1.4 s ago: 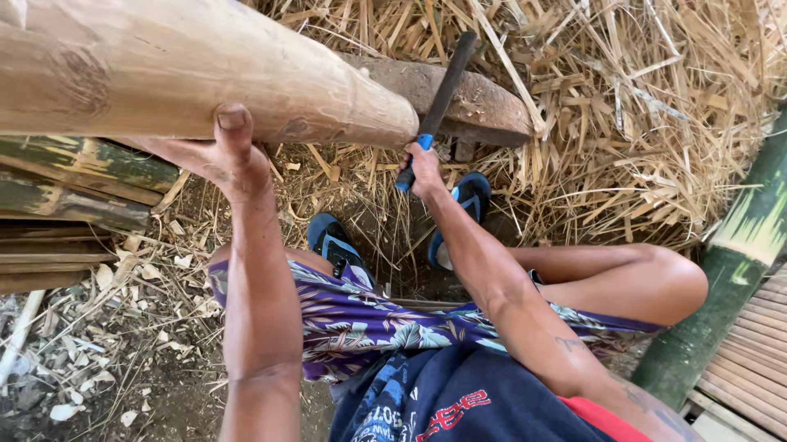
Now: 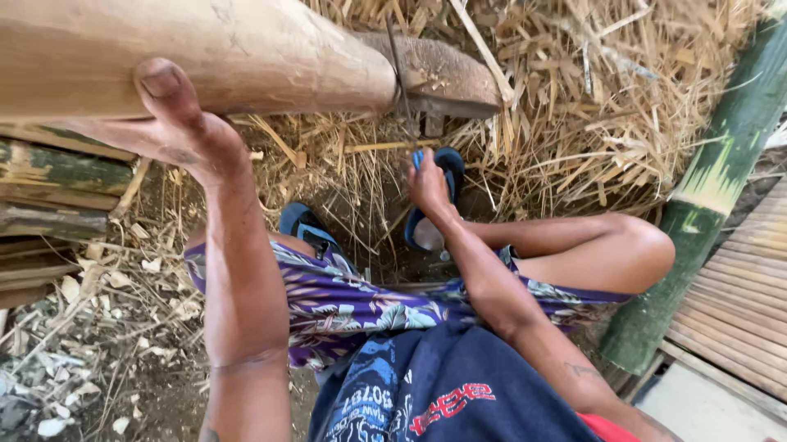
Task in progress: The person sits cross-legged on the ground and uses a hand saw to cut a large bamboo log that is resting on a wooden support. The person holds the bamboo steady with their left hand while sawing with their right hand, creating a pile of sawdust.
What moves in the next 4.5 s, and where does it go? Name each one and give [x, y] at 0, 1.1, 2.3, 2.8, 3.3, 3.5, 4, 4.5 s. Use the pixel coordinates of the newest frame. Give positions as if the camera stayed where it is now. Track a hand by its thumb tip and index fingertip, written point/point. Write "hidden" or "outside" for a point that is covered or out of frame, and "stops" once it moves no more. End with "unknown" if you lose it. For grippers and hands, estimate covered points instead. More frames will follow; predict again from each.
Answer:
peeled tan bamboo log: [215, 59] [206, 48] [178, 44] [194, 43] [205, 34] [206, 31] [203, 35] [207, 41]
machete with blue handle: [405, 96] [405, 88] [405, 109] [412, 90] [389, 69] [355, 64] [400, 79] [402, 85]
left hand: [168, 78]/[36, 100] [109, 69]/[10, 82] [101, 82]/[44, 24] [131, 71]/[17, 40] [119, 65]/[14, 77] [104, 69]/outside [122, 65]/[27, 68] [117, 93]/[55, 66]
right hand: [410, 164]/[421, 154] [415, 156]/[423, 151] [397, 153]/[401, 161] [419, 163]/[427, 157] [402, 135]/[418, 117] [401, 147]/[411, 132] [408, 136]/[420, 127] [413, 148]/[425, 143]

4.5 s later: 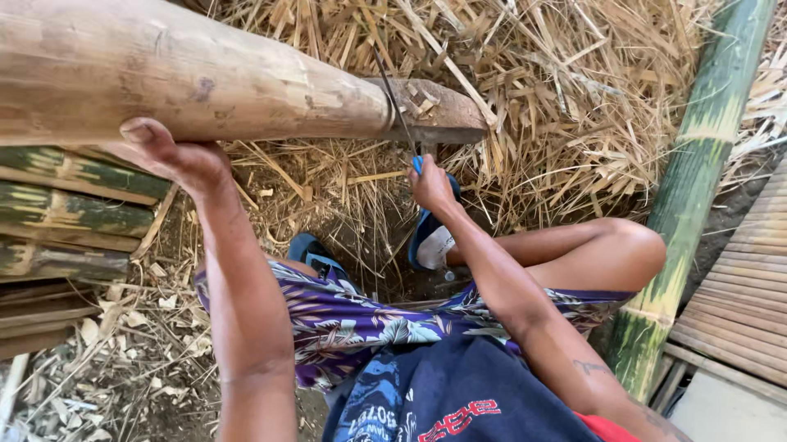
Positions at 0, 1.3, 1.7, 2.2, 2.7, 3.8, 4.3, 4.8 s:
peeled tan bamboo log: [215, 81] [216, 96] [215, 97] [213, 105] [208, 92] [175, 230] [229, 225] [224, 219]
machete with blue handle: [397, 110] [400, 109] [394, 105] [395, 111] [393, 112] [356, 117] [312, 114] [336, 105]
left hand: [135, 131]/[80, 111] [112, 186]/[46, 145] [147, 184]/[62, 166] [76, 174]/[20, 129] [65, 168]/[34, 153] [109, 306]/[110, 248] [204, 245]/[197, 241] [316, 182]/[276, 114]
right hand: [412, 169]/[423, 163] [415, 158]/[426, 147] [405, 159]/[419, 146] [415, 160]/[423, 156] [399, 167]/[410, 155] [396, 180]/[403, 164] [370, 156]/[371, 145] [367, 165]/[377, 157]

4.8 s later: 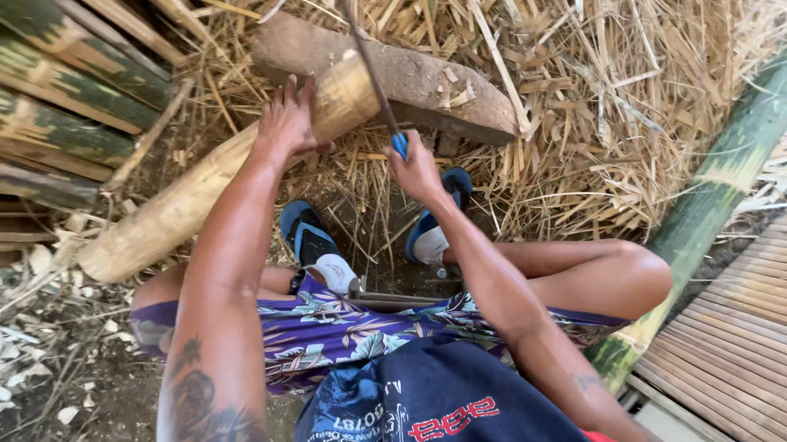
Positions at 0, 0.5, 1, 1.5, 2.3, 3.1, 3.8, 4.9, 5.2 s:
peeled tan bamboo log: [228, 172] [212, 168] [207, 186] [212, 188] [218, 187] [221, 186] [218, 183] [232, 184] [234, 185]
machete with blue handle: [374, 81] [496, 129] [387, 64] [349, 65] [302, 151] [338, 89] [341, 84] [343, 78] [359, 75]
left hand: [332, 155]/[306, 74] [325, 144]/[298, 66] [357, 160]/[325, 82] [359, 155]/[324, 87] [346, 133]/[323, 84] [364, 156]/[325, 93] [361, 156]/[322, 90] [364, 160]/[331, 99] [364, 164]/[332, 105]
right hand: [390, 151]/[402, 145] [458, 177]/[468, 179] [422, 146]/[434, 124] [404, 119]/[413, 106] [391, 146]/[395, 129] [407, 142]/[413, 125] [394, 122]/[406, 110] [403, 120]/[416, 112] [411, 125]/[425, 116]

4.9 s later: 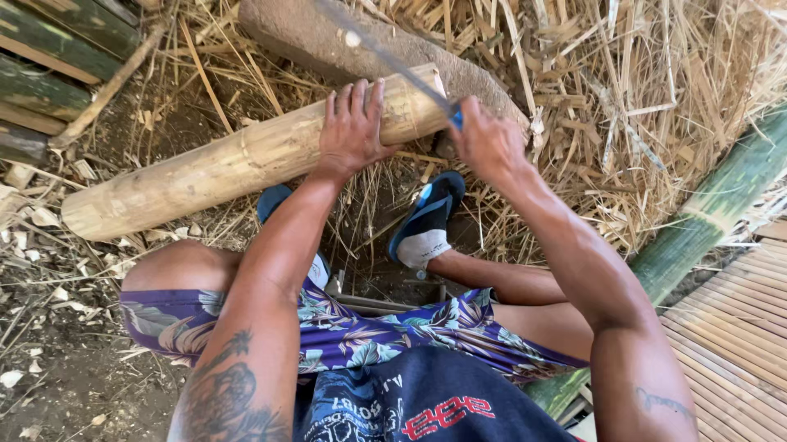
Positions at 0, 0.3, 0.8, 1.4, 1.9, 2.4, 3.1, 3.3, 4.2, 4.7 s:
peeled tan bamboo log: [252, 157] [252, 158] [254, 161] [249, 160] [252, 160] [256, 161] [271, 149] [260, 126] [245, 116] [236, 116]
machete with blue handle: [396, 64] [414, 65] [416, 63] [378, 70] [409, 65] [457, 48] [478, 63] [489, 68] [414, 84] [464, 130]
left hand: [396, 153]/[374, 83] [393, 156]/[373, 88] [394, 157]/[378, 89] [398, 157]/[379, 85] [399, 157]/[381, 90] [398, 156]/[385, 94] [254, 141]/[276, 155] [244, 126]/[264, 132] [388, 139]/[383, 60] [384, 142]/[378, 62]
right hand: [452, 122]/[465, 115] [460, 129]/[473, 121] [465, 120]/[483, 115] [444, 127]/[458, 117] [450, 121]/[464, 106] [447, 101]/[467, 97] [453, 106]/[470, 97] [454, 109]/[474, 91] [471, 153]/[485, 125] [490, 137]/[503, 120]

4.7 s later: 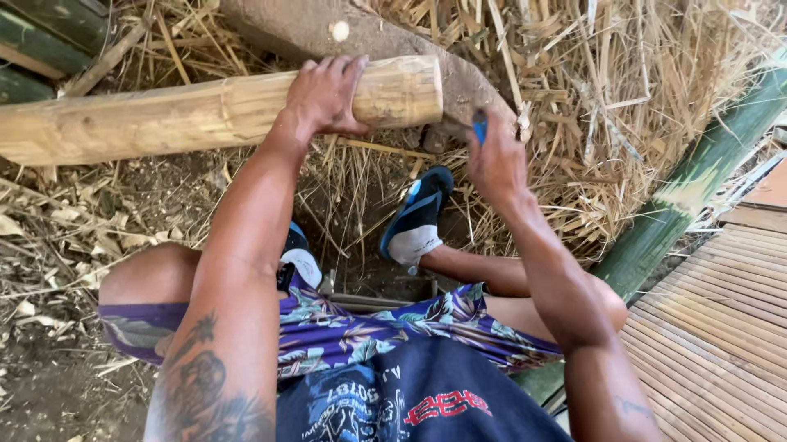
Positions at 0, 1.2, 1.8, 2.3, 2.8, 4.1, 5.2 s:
peeled tan bamboo log: [215, 113] [220, 115] [223, 118] [219, 122] [218, 127] [214, 130] [216, 139]
machete with blue handle: [450, 123] [357, 98] [418, 53] [412, 51] [453, 65] [444, 73] [416, 58]
left hand: [369, 136]/[361, 55] [376, 141]/[359, 57] [373, 145]/[356, 66] [375, 146]/[359, 67] [374, 150]/[358, 74] [374, 137]/[353, 53] [377, 139]/[349, 60]
right hand: [476, 128]/[488, 112] [449, 135]/[457, 123] [457, 107]/[471, 103] [458, 103]/[467, 101] [466, 110]/[483, 103] [457, 124]/[467, 103] [446, 104]/[460, 94]

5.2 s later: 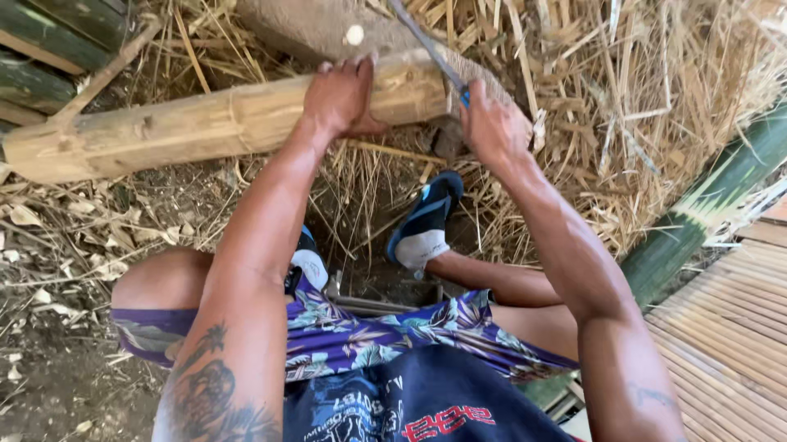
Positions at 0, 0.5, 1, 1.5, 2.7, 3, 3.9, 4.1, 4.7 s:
peeled tan bamboo log: [226, 123] [229, 113] [233, 117] [236, 122] [234, 143] [232, 131] stops
machete with blue handle: [430, 49] [423, 43] [430, 38] [419, 42] [281, 115] [413, 55] [437, 53] [472, 53] [460, 99]
left hand: [386, 131]/[362, 49] [392, 126]/[370, 47] [392, 133]/[371, 57] [391, 135]/[372, 61] [389, 126]/[374, 72] [388, 145]/[377, 74] [392, 144]/[379, 78] [396, 142]/[381, 73] [376, 138]/[353, 51]
right hand: [459, 98]/[473, 88] [458, 100]/[475, 93] [461, 96]/[478, 84] [455, 102]/[472, 89] [442, 135]/[453, 122] [457, 107]/[473, 101] [472, 100]/[489, 91] [463, 92]/[474, 86] [462, 118]/[471, 94]

